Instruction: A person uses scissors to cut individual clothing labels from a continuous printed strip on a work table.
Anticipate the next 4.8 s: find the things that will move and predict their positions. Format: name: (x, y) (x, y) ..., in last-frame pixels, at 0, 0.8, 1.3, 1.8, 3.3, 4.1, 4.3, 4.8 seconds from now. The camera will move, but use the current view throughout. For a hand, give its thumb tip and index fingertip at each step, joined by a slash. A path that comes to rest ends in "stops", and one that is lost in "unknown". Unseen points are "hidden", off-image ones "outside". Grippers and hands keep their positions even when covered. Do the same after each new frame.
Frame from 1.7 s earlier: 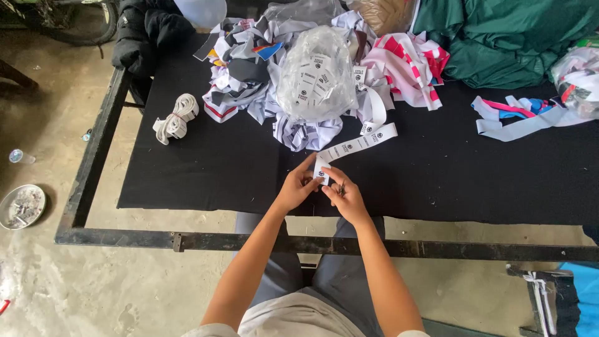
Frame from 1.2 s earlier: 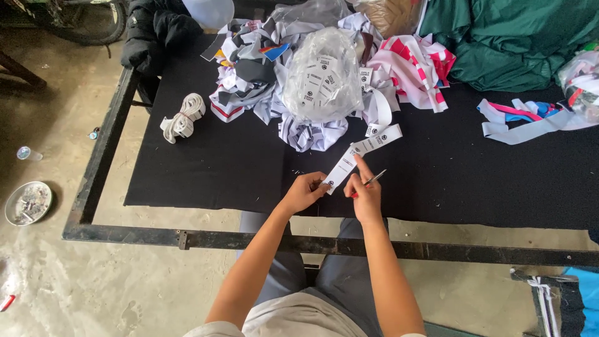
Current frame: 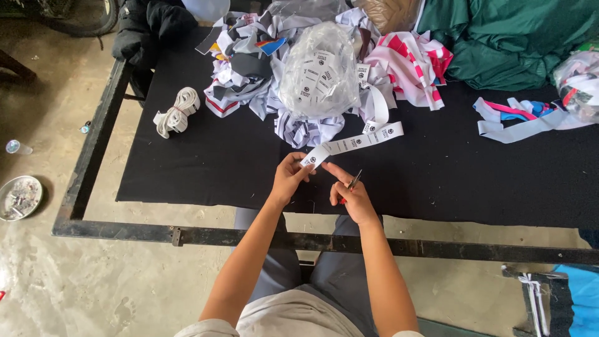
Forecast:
white printed label strip: (344, 145) (348, 160) (328, 156) (325, 167) (354, 168) (332, 167) (321, 155) (340, 145)
red and green thread snips: (352, 185) (375, 179) (387, 181) (390, 183) (371, 178) (357, 171) (360, 165) (360, 164)
left hand: (313, 166)/(309, 157) (313, 170)/(312, 165) (263, 158)/(260, 152) (249, 154)/(249, 150) (331, 156)/(334, 147) (337, 164)/(325, 144) (321, 158)/(315, 143) (321, 159)/(326, 163)
right hand: (337, 182)/(330, 164) (364, 172)/(358, 155) (386, 168)/(379, 149) (391, 168)/(382, 156) (366, 165)/(360, 166) (348, 170)/(342, 167) (354, 161)/(347, 161) (352, 157)/(348, 149)

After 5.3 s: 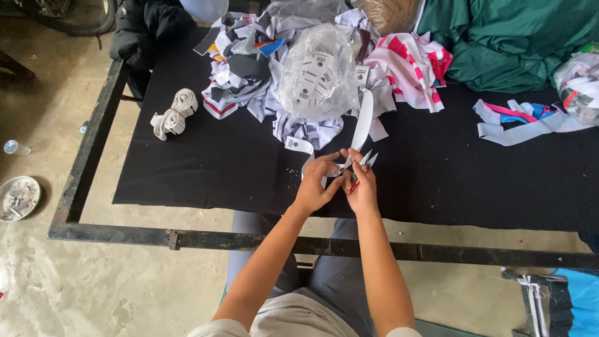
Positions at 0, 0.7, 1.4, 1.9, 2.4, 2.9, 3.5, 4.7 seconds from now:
white printed label strip: (348, 157) (340, 162) (354, 158) (329, 146) (322, 154) (319, 161) (322, 157) (339, 159)
red and green thread snips: (361, 169) (365, 169) (381, 171) (345, 171) (350, 169) (342, 171) (345, 170) (380, 174)
left hand: (342, 177)/(335, 172) (325, 163)/(320, 156) (331, 171)/(328, 155) (315, 157)/(310, 145) (322, 165)/(321, 151) (312, 157)/(313, 146) (326, 167)/(315, 141) (304, 152)/(300, 145)
right hand: (356, 161)/(351, 149) (357, 163)/(353, 150) (382, 161)/(379, 145) (332, 174)/(330, 158) (336, 171)/(331, 157) (329, 174)/(324, 161) (335, 172)/(327, 162) (376, 162)/(374, 150)

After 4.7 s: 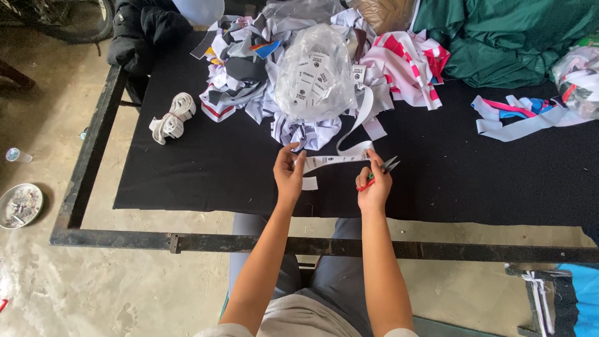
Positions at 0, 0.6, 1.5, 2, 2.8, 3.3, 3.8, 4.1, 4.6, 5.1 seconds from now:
white printed label strip: (337, 159) (316, 168) (338, 159) (345, 157) (308, 149) (320, 156) (342, 160) (343, 159) (330, 156) (332, 161)
red and green thread snips: (379, 173) (341, 179) (365, 172) (372, 173) (405, 177) (327, 188) (373, 177) (391, 181) stops
left hand: (302, 153)/(298, 146) (308, 157)/(304, 144) (330, 170)/(329, 161) (328, 170)/(326, 168) (258, 147)/(262, 152) (307, 154)/(306, 155) (327, 173)/(324, 158) (294, 155)/(291, 144) (237, 152)/(233, 152) (255, 151)/(246, 148)
right hand: (374, 161)/(372, 149) (326, 181)/(323, 162) (352, 164)/(353, 148) (364, 161)/(368, 145) (403, 162)/(414, 147) (313, 187)/(320, 155) (364, 165)/(363, 143) (392, 167)/(394, 154) (399, 166)/(402, 153) (394, 165)/(388, 151)

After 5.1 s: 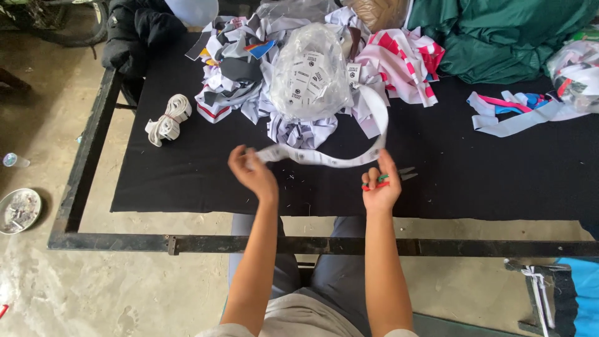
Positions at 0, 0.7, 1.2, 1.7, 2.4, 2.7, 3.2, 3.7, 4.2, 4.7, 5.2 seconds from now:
white printed label strip: (328, 160) (327, 156) (359, 182) (357, 152) (332, 163) (327, 163) (313, 162) (310, 168) (314, 166) (315, 174) (314, 164)
red and green thread snips: (389, 179) (335, 184) (387, 178) (395, 138) (341, 177) (330, 188) (329, 187) (328, 181) stops
left hand: (251, 151)/(242, 148) (319, 165)/(318, 155) (320, 164)/(317, 159) (323, 165)/(321, 161) (324, 164)/(321, 161) (320, 163)/(319, 157) (311, 163)/(312, 161) (306, 159)/(315, 156) (316, 165)/(320, 160) (320, 168)/(321, 171) (312, 162)/(311, 150)
right hand: (391, 163)/(384, 149) (323, 177)/(321, 169) (375, 165)/(378, 166) (375, 133)/(385, 115) (338, 171)/(327, 171) (322, 183)/(313, 183) (317, 178)/(312, 169) (316, 172)/(317, 156) (318, 173)/(315, 158) stops

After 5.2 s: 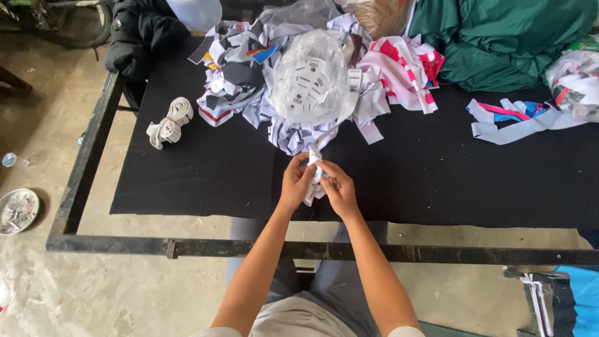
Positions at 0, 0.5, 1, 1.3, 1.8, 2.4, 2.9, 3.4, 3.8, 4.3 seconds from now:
white printed label strip: (314, 168) (342, 161) (332, 161) (333, 165) (330, 159) (343, 165) (322, 175) (326, 165) (324, 163) (331, 163)
red and green thread snips: (332, 183) (369, 175) (345, 177) (362, 174) (344, 177) (382, 179) (331, 184) (330, 183) (348, 174) (359, 172)
left hand: (313, 167)/(312, 155) (330, 184)/(325, 159) (322, 176)/(316, 155) (324, 182)/(322, 158) (323, 174)/(310, 149) (315, 168)/(306, 148) (298, 158)/(295, 149) (317, 171)/(312, 153) (326, 176)/(316, 150) (324, 174)/(317, 155)
right hand: (322, 177)/(318, 161) (358, 165)/(362, 147) (332, 171)/(327, 158) (351, 164)/(347, 151) (329, 171)/(328, 160) (380, 164)/(383, 151) (321, 180)/(318, 163) (319, 178)/(316, 159) (336, 169)/(332, 157) (347, 167)/(346, 154)

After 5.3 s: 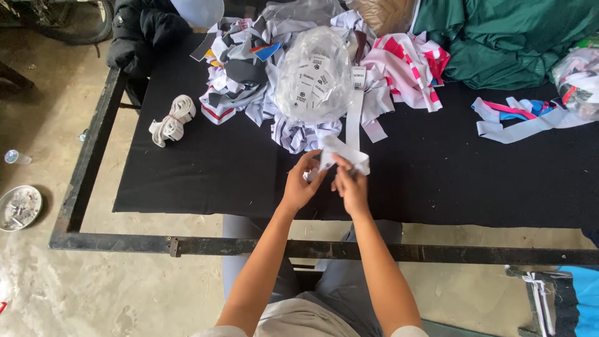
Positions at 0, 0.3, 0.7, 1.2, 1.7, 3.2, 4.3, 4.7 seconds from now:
white printed label strip: (339, 152) (337, 154) (333, 159) (345, 154) (348, 152) (324, 155) (322, 169) (317, 167)
red and green thread snips: (352, 173) (372, 176) (350, 174) (384, 176) (389, 178) (340, 177) (346, 176) (335, 171)
left hand: (323, 174)/(319, 152) (294, 163)/(286, 143) (334, 179)/(323, 149) (308, 160)/(300, 146) (302, 160)/(288, 141) (293, 155)/(277, 139) (328, 168)/(328, 165) (320, 166)/(322, 165)
right hand: (339, 168)/(335, 155) (367, 162)/(366, 146) (341, 168)/(336, 153) (382, 162)/(387, 147) (392, 163)/(400, 149) (334, 172)/(337, 164) (332, 173)/(329, 172) (338, 171)/(335, 165)

